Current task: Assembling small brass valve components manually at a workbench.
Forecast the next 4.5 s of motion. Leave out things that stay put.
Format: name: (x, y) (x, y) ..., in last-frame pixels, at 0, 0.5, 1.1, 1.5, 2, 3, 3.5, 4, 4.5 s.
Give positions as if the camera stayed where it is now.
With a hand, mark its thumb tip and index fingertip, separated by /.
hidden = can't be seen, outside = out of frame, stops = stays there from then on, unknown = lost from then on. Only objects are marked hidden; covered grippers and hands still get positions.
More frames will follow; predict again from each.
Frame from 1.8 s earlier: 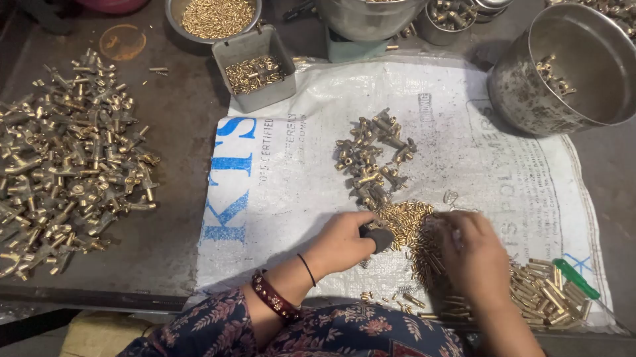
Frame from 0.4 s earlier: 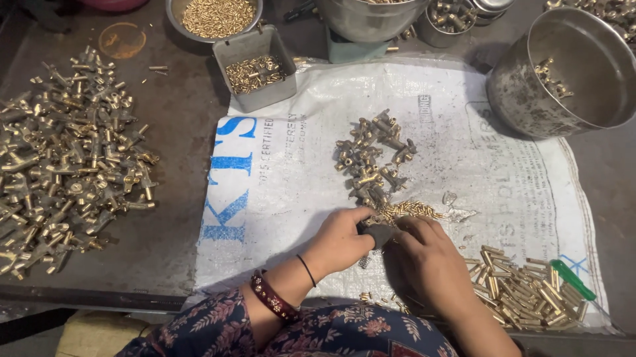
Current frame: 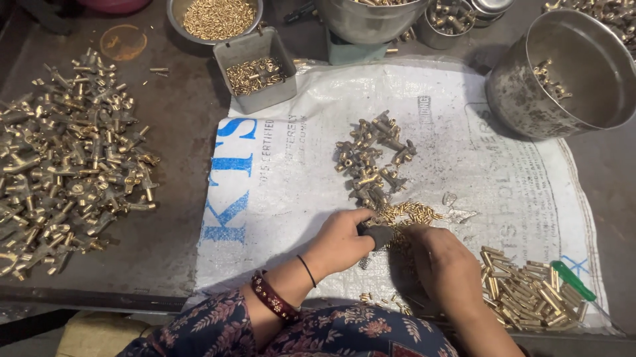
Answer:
brass valve bodies: (372, 222) (375, 225) (381, 228) (381, 229) (382, 230) (382, 233) (382, 235) (383, 232) (379, 228)
left hand: (373, 239)/(380, 221) (383, 238)/(385, 227) (374, 247)/(384, 231) (381, 247)/(385, 236) (375, 249)/(383, 234) (389, 249)/(379, 243) (390, 251)/(381, 242) (380, 251)/(385, 237) (378, 246)/(390, 239)
right hand: (416, 245)/(410, 230) (407, 245)/(409, 232) (405, 247)/(404, 235) (403, 252)/(400, 236) (406, 248)/(402, 237) (403, 251)/(399, 239) (401, 254)/(398, 240) (406, 248)/(403, 240) (408, 250)/(401, 237)

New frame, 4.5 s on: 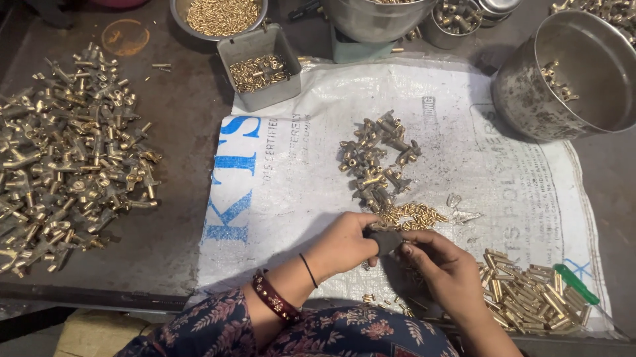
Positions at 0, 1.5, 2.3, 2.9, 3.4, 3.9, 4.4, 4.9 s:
brass valve bodies: (382, 228) (388, 246) (388, 249) (389, 249) (388, 248) stops
left hand: (380, 246)/(393, 239) (387, 264)/(386, 248) (380, 265)/(389, 248) (382, 266)/(390, 249) (381, 264)/(390, 245) (383, 264)/(390, 245) stops

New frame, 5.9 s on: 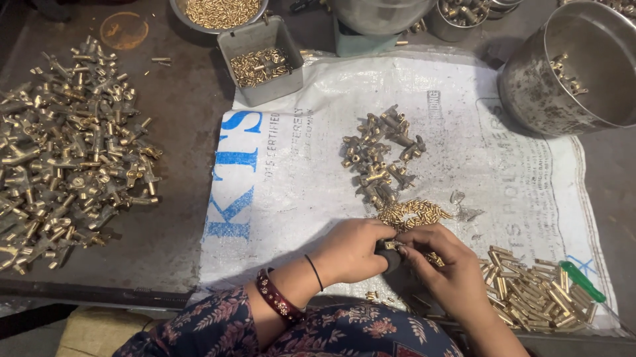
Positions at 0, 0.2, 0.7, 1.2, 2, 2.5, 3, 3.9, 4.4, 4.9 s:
brass valve bodies: (391, 245) (390, 244) (394, 240) (394, 236) (362, 202) (358, 209) (364, 211) (378, 224) (371, 216) (374, 215)
left hand: (387, 257)/(394, 238) (386, 257)/(395, 238) (385, 257)/(396, 234) (389, 252)/(400, 237) (381, 219)/(385, 196) (375, 217)/(383, 195) (378, 223)/(387, 199) (380, 243)/(382, 182) (381, 228)/(383, 209) (385, 227)/(377, 194)
right hand: (406, 253)/(404, 238) (407, 254)/(406, 240) (415, 247)/(414, 234) (422, 239)/(423, 225) (458, 225)/(463, 211) (415, 225)/(417, 204) (401, 205)/(405, 192) (390, 224)/(391, 215) (480, 216)/(475, 209) (433, 270)/(438, 258)

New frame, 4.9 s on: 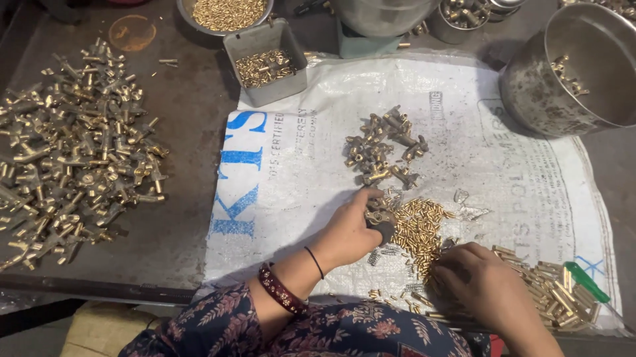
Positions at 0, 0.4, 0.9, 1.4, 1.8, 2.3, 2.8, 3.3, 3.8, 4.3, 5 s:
brass valve bodies: (377, 215) (385, 228) (382, 230) (389, 231) (396, 234) (395, 230) (400, 233) (398, 238) (383, 254) (375, 232) (374, 227)
small brass valve pin: hidden hidden hidden hidden hidden (449, 242) (412, 223) (405, 230) hidden hidden hidden
left hand: (388, 227)/(380, 194) (400, 244)/(404, 230) (395, 246)/(399, 229) (394, 250)/(395, 233) (400, 254)/(406, 240) (392, 248)/(404, 244) (392, 254)/(406, 242) (402, 258)/(406, 251) (402, 235)/(406, 250) (386, 203)/(396, 223) (376, 203)/(391, 214)
right hand: (436, 271)/(441, 258) (434, 274)/(436, 258) (430, 269)/(437, 256) (429, 270)/(439, 257) (429, 268)/(438, 254) (454, 253)/(459, 240) (428, 224)/(423, 214) (423, 236)/(417, 223) (415, 222)/(411, 208) (399, 208)/(391, 191) (395, 220)/(397, 212)

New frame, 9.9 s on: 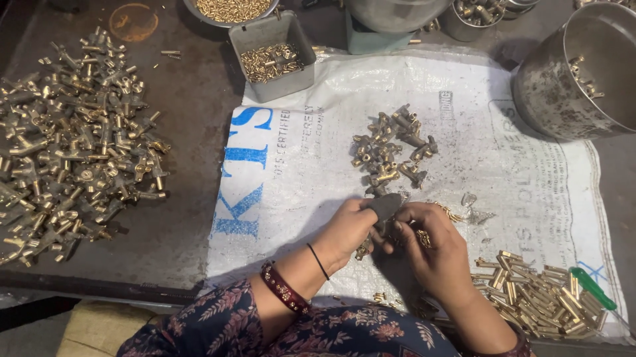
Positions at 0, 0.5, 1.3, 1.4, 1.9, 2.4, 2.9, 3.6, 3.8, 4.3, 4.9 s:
brass valve bodies: (377, 234) (377, 235) (377, 235) (377, 235) (378, 234) (377, 234) (378, 237) (383, 253) (384, 260) (383, 253) (377, 239)
left hand: (386, 205)/(394, 221) (388, 208)/(396, 221) (387, 209)/(397, 221) (388, 210)/(398, 221) (389, 207)/(395, 220) (385, 210)/(393, 220) (385, 215)/(394, 222) (408, 223)/(426, 230) (411, 232)/(416, 257) (406, 231)/(413, 243) (393, 206)/(399, 230)
right hand: (402, 226)/(406, 218) (398, 230)/(403, 220) (401, 230)/(405, 221) (400, 230)/(406, 222) (400, 232)/(404, 222) (398, 235)/(405, 224) (400, 236)/(405, 225) (411, 241)/(403, 232) (414, 246)/(405, 243) (410, 243)/(404, 236) (454, 215)/(451, 204)

